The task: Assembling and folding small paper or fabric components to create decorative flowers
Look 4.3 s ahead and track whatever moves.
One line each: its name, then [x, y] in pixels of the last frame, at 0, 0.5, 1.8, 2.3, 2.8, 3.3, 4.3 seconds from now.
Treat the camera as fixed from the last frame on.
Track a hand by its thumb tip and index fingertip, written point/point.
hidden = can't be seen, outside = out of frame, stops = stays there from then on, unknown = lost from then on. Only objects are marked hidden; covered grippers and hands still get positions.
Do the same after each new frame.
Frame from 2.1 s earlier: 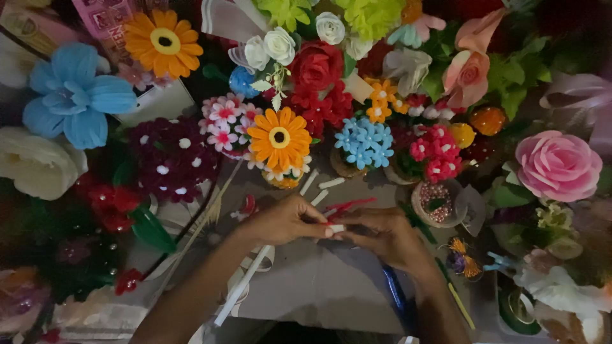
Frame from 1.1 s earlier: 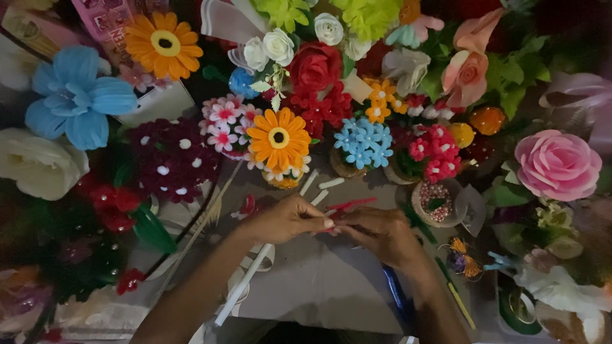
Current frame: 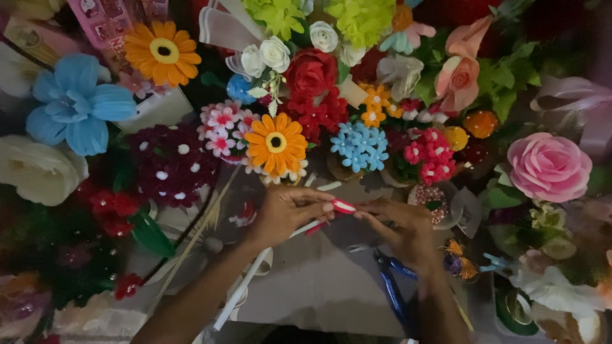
red and white pipe cleaner petal: [342, 206] [343, 207] [343, 206] [338, 216] [338, 218] [341, 218] [336, 221]
left hand: [333, 208]/[335, 198] [334, 206]/[335, 201] [330, 205]/[334, 202] [336, 211]/[337, 222] [337, 215]/[335, 225] stops
right hand: [360, 213]/[354, 208] [358, 213]/[354, 208] [360, 211]/[357, 209] [339, 219]/[335, 214] [342, 220]/[335, 212] [344, 222]/[336, 217] [341, 222]/[334, 220]

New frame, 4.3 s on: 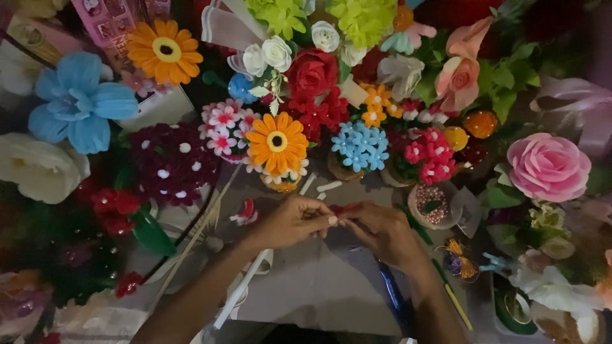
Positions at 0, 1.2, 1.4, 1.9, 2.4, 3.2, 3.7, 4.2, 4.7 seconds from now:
red and white pipe cleaner petal: [337, 220] [333, 223] [335, 222] [338, 214] [339, 209] [337, 207] [339, 206] [338, 207] [330, 219]
left hand: [336, 220]/[335, 229] [328, 226]/[332, 239] [332, 221]/[332, 234] [331, 217]/[333, 228] [333, 214]/[336, 221] [334, 207]/[333, 216] [334, 208]/[334, 217] [332, 210]/[335, 216] [330, 219]/[323, 231]
right hand: [341, 222]/[335, 219] [339, 223]/[331, 218] [340, 220]/[332, 218] [339, 221]/[340, 213] [348, 212]/[345, 206] [346, 212]/[346, 207] [343, 208]/[342, 206] [344, 212]/[343, 215] [330, 226]/[338, 228]

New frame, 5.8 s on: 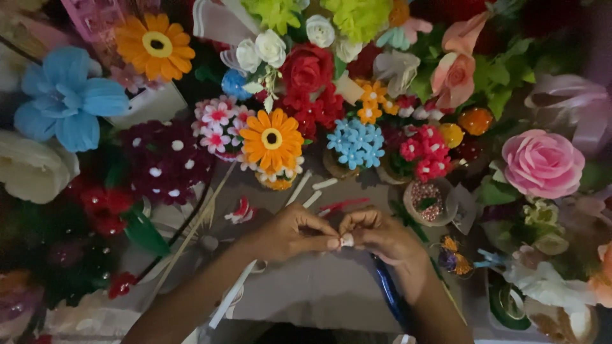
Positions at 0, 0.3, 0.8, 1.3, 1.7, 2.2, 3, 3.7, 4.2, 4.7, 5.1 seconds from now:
red and white pipe cleaner petal: [346, 240] [346, 222] [343, 206] [343, 205] [343, 204] [341, 201] stops
left hand: [338, 245]/[343, 249] [338, 225]/[341, 226] [336, 205]/[341, 214] [335, 206]/[339, 214] [336, 204]/[340, 213] [334, 205]/[338, 206] [335, 205]/[340, 200] [332, 202]/[333, 197] [336, 202]/[339, 200] [329, 206]/[334, 209] [330, 206]/[335, 209]
right hand: [342, 239]/[345, 242] [342, 224]/[344, 224] [340, 209]/[343, 212] [341, 210]/[342, 204] [343, 207]/[343, 207] [342, 206]/[343, 207] [338, 200]/[338, 207] [339, 204]/[339, 198] [337, 203]/[338, 196] [337, 208]/[340, 199] [339, 206]/[343, 202]

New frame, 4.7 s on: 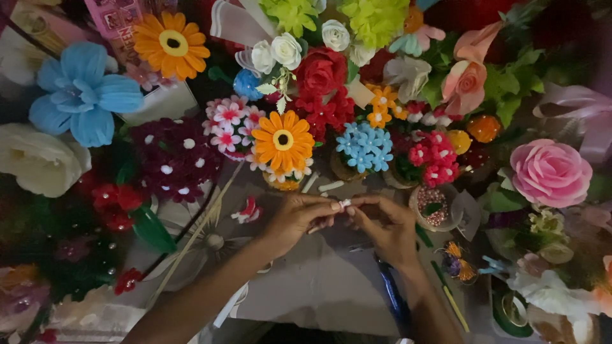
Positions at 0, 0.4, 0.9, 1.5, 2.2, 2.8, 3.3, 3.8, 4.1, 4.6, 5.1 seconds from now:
right hand: [343, 211]/[347, 202] [346, 209]/[350, 205] [348, 207]/[350, 202] [346, 205]/[347, 199] [347, 211]/[350, 202] [351, 210]/[353, 205] [348, 208]/[349, 203] [349, 210]/[353, 204] [346, 207]/[348, 200] [348, 210]/[347, 210] [343, 211]/[345, 215]

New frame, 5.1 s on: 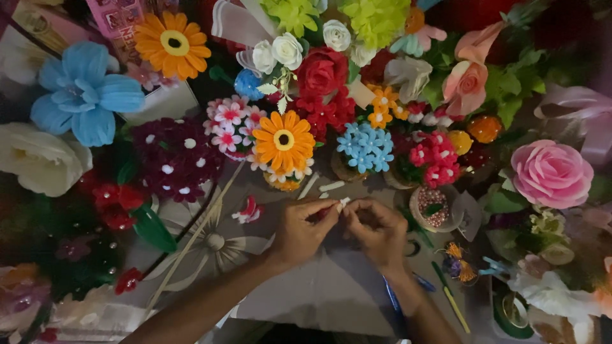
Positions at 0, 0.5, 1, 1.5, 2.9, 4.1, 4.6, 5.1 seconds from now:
red and white pipe cleaner petal: [342, 204] [347, 201] [346, 202] [348, 205] [339, 216] stops
left hand: [342, 205]/[344, 203] [346, 204]/[348, 204] [343, 204]/[346, 212] [346, 205]/[348, 213] [342, 211]/[329, 219] [339, 207]/[333, 219] [336, 207]/[330, 216] [336, 211]/[320, 218]
right hand: [345, 211]/[346, 215] [352, 210]/[352, 211] [349, 208]/[348, 207] [350, 211]/[351, 213] [349, 215]/[346, 207] [345, 215]/[343, 208] [340, 214]/[338, 202] [346, 214]/[344, 212]

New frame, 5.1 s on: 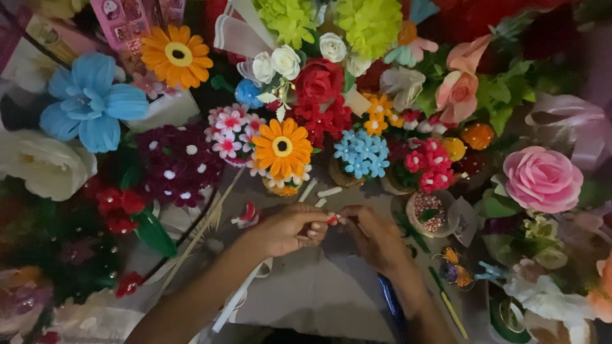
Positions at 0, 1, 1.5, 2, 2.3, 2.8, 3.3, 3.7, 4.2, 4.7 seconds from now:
red and white pipe cleaner petal: [335, 220] [331, 210] [330, 211] [331, 211] [332, 213] [331, 214] [330, 212] [336, 207] [344, 224] [344, 216]
left hand: [332, 216]/[316, 222] [339, 214]/[338, 215] [339, 215]/[338, 221] [337, 215]/[338, 219] [338, 216]/[337, 222] [339, 218]/[337, 223] [340, 219]/[336, 222] [346, 214]/[341, 220] [349, 231]/[344, 228] [343, 213]/[342, 218]
right hand: [343, 218]/[341, 217] [344, 214]/[340, 214] [341, 217]/[339, 222] [347, 216]/[345, 221] [343, 220]/[340, 222] [344, 219]/[340, 230] [346, 221]/[339, 228] [340, 221]/[334, 231] [347, 218]/[347, 221] [347, 221]/[345, 221]

